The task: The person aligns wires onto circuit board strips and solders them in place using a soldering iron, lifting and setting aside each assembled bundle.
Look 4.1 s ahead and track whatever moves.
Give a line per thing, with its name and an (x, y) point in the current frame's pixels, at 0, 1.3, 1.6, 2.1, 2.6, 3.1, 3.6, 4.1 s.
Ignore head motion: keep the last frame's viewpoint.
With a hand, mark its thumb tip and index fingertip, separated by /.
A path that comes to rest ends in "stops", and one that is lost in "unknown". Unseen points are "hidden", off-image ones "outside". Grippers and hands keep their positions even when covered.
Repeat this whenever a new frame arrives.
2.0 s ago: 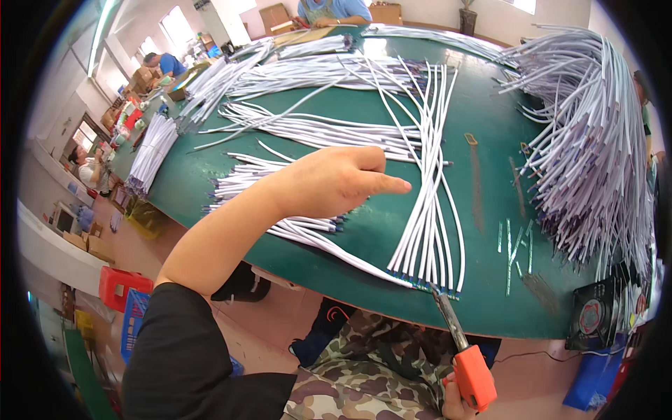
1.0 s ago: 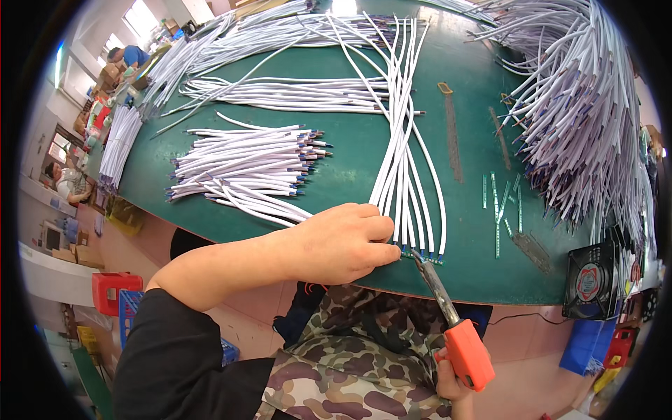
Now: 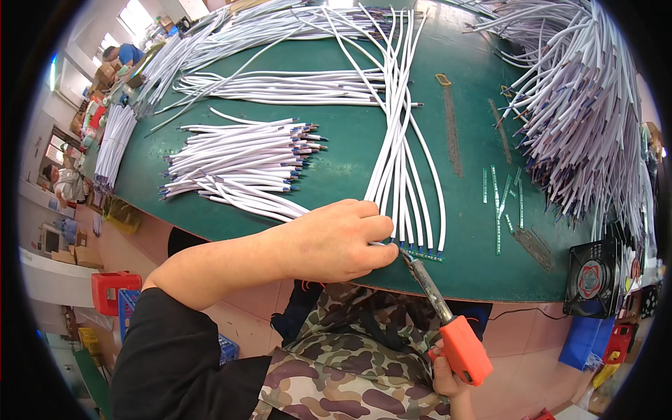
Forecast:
short white wire: (260, 196) hidden (296, 219) (296, 219) hidden hidden hidden hidden
left hand: (370, 260)/(389, 253) (357, 223)/(383, 208) (282, 120)/(285, 113) (340, 166)/(383, 163) (384, 247)/(401, 240) (384, 259)/(401, 252) stops
right hand: (434, 358)/(437, 343) (438, 357)/(445, 337) (433, 354)/(437, 333) (450, 356)/(457, 336) (449, 363)/(455, 344) (445, 361)/(450, 343) (435, 361)/(440, 346) (440, 355)/(440, 349)

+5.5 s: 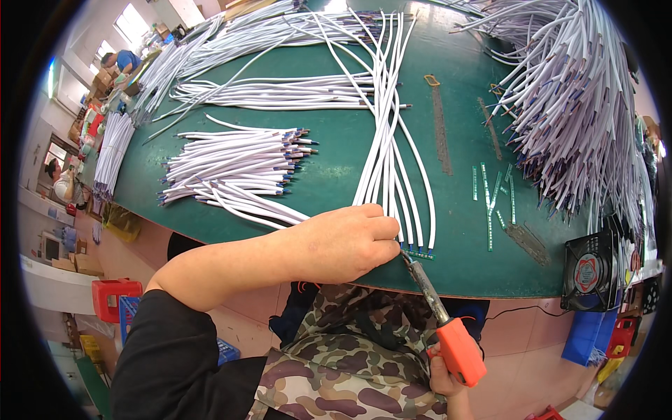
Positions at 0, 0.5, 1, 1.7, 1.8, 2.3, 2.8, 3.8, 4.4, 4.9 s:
orange soldering gun: (454, 334) (452, 336) (464, 340) (471, 332) (471, 332) (471, 330) (476, 339) (467, 341) (459, 339) (457, 340)
short white wire: (252, 218) (252, 219) (255, 219) (288, 227) (293, 229) (293, 229) hidden hidden hidden hidden
left hand: (376, 258)/(390, 251) (376, 258)/(390, 251) (375, 259)/(391, 250) (352, 213)/(367, 200) (307, 157)/(314, 139) (278, 142)/(280, 136) (380, 224)/(421, 215) (382, 260)/(396, 254) stops
right hand: (434, 355)/(437, 346) (431, 354)/(435, 343) (442, 362)/(445, 346) (444, 348)/(449, 330) (443, 348)/(448, 330) (444, 349)/(450, 333) (453, 363)/(462, 343) (445, 366)/(454, 344) (435, 360)/(443, 345) (432, 359)/(448, 338)

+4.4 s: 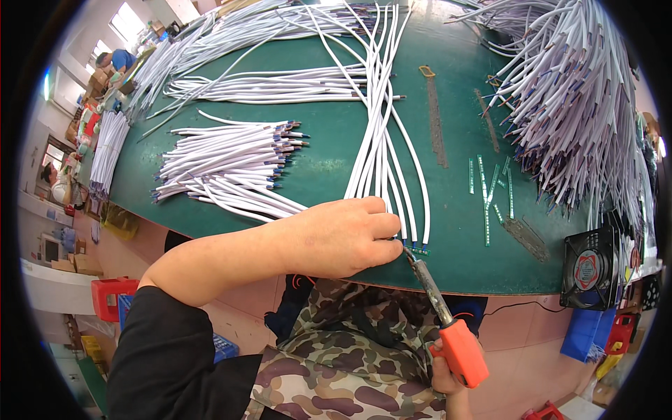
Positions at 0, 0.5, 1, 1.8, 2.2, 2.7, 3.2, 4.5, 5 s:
orange soldering gun: (456, 336) (453, 337) (451, 337) (460, 340) (469, 332) (466, 332) (468, 335) (458, 338) (456, 338)
short white wire: (247, 214) (249, 215) (248, 215) (249, 215) (269, 219) (295, 225) hidden hidden hidden
left hand: (370, 258)/(392, 247) (371, 258)/(391, 247) (371, 258)/(386, 248) (371, 258)/(386, 248) (333, 185)/(353, 170) (262, 137)/(262, 132) (304, 172)/(346, 166) (380, 255)/(402, 251) (381, 256)/(403, 250)
right hand: (431, 357)/(440, 342) (428, 356)/(445, 335) (428, 354)/(454, 334) (441, 361)/(442, 348) (438, 354)/(448, 331) (440, 353)/(448, 333) (448, 356)/(453, 339) (431, 359)/(440, 346) (429, 360)/(439, 344)

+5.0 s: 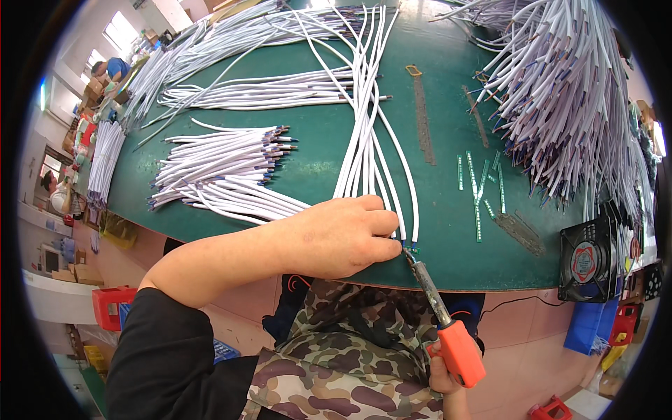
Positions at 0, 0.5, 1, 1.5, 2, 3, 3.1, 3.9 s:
orange soldering gun: (454, 336) (454, 337) (459, 338) (455, 337) (454, 336) (466, 330) stops
short white wire: (244, 217) (243, 217) (244, 217) (244, 217) (243, 218) (289, 228) (289, 228) hidden
left hand: (372, 255)/(393, 248) (373, 256)/(394, 249) (372, 257)/(391, 249) (372, 257)/(389, 249) (372, 258)/(391, 248) (277, 133)/(282, 122) (268, 132)/(272, 125) (314, 159)/(350, 145)
right hand: (426, 359)/(437, 342) (426, 358)/(439, 341) (430, 360)/(439, 344) (428, 359)/(437, 343) (428, 358)/(436, 344) (437, 344)/(447, 321) (437, 343)/(447, 320) (439, 352)/(452, 331)

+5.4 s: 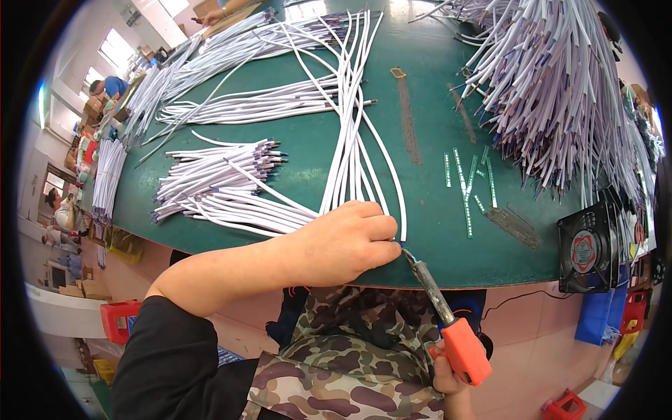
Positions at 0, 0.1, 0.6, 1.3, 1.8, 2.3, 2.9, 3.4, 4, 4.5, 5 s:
orange soldering gun: (458, 334) (457, 334) (454, 335) (454, 338) (457, 336) (544, 342) (626, 262) (617, 243) hidden hidden hidden
long white wire bundle on circuit strip: (350, 140) (350, 140) (350, 140) (350, 140) (350, 140) (350, 140) (348, 114) (347, 115) (332, 116) (321, 99) outside
left hand: (375, 258)/(392, 251) (375, 258)/(392, 251) (375, 258)/(394, 250) (375, 258)/(393, 251) (377, 259)/(394, 250) (267, 235)/(304, 188) (260, 220)/(266, 208) (263, 227)/(272, 216) (251, 206)/(251, 193) (170, 200)/(158, 192) (118, 182)/(81, 174)
right hand: (432, 357)/(439, 344) (431, 356)/(438, 344) (426, 359)/(440, 339) (430, 357)/(454, 336) (430, 359)/(445, 341) (516, 369)/(535, 337) (625, 268)/(621, 259) (618, 247)/(608, 241) (622, 238)/(630, 223) (353, 50)/(314, 82) unknown

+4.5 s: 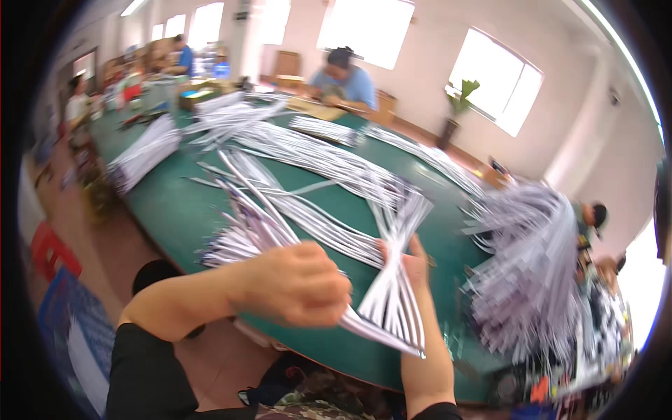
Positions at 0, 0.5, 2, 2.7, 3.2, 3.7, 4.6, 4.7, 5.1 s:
long white wire bundle on circuit strip: (395, 268) (422, 173) (387, 356) (384, 356) (387, 362) (380, 368) (379, 353) (380, 352) (389, 358)
left hand: (325, 304)/(333, 300) (296, 268)/(285, 245) (421, 266)/(421, 246) (397, 401)/(412, 369) (398, 371)/(413, 337) (373, 378)/(391, 344) (377, 344)/(396, 322) (371, 345)/(393, 321) (361, 376)/(391, 344)
right hand: (416, 234)/(381, 242) outside (354, 401)/(364, 391) outside outside/(392, 412) outside/(363, 414) (358, 403)/(372, 379) (357, 402)/(370, 379) (539, 413)/(540, 409)

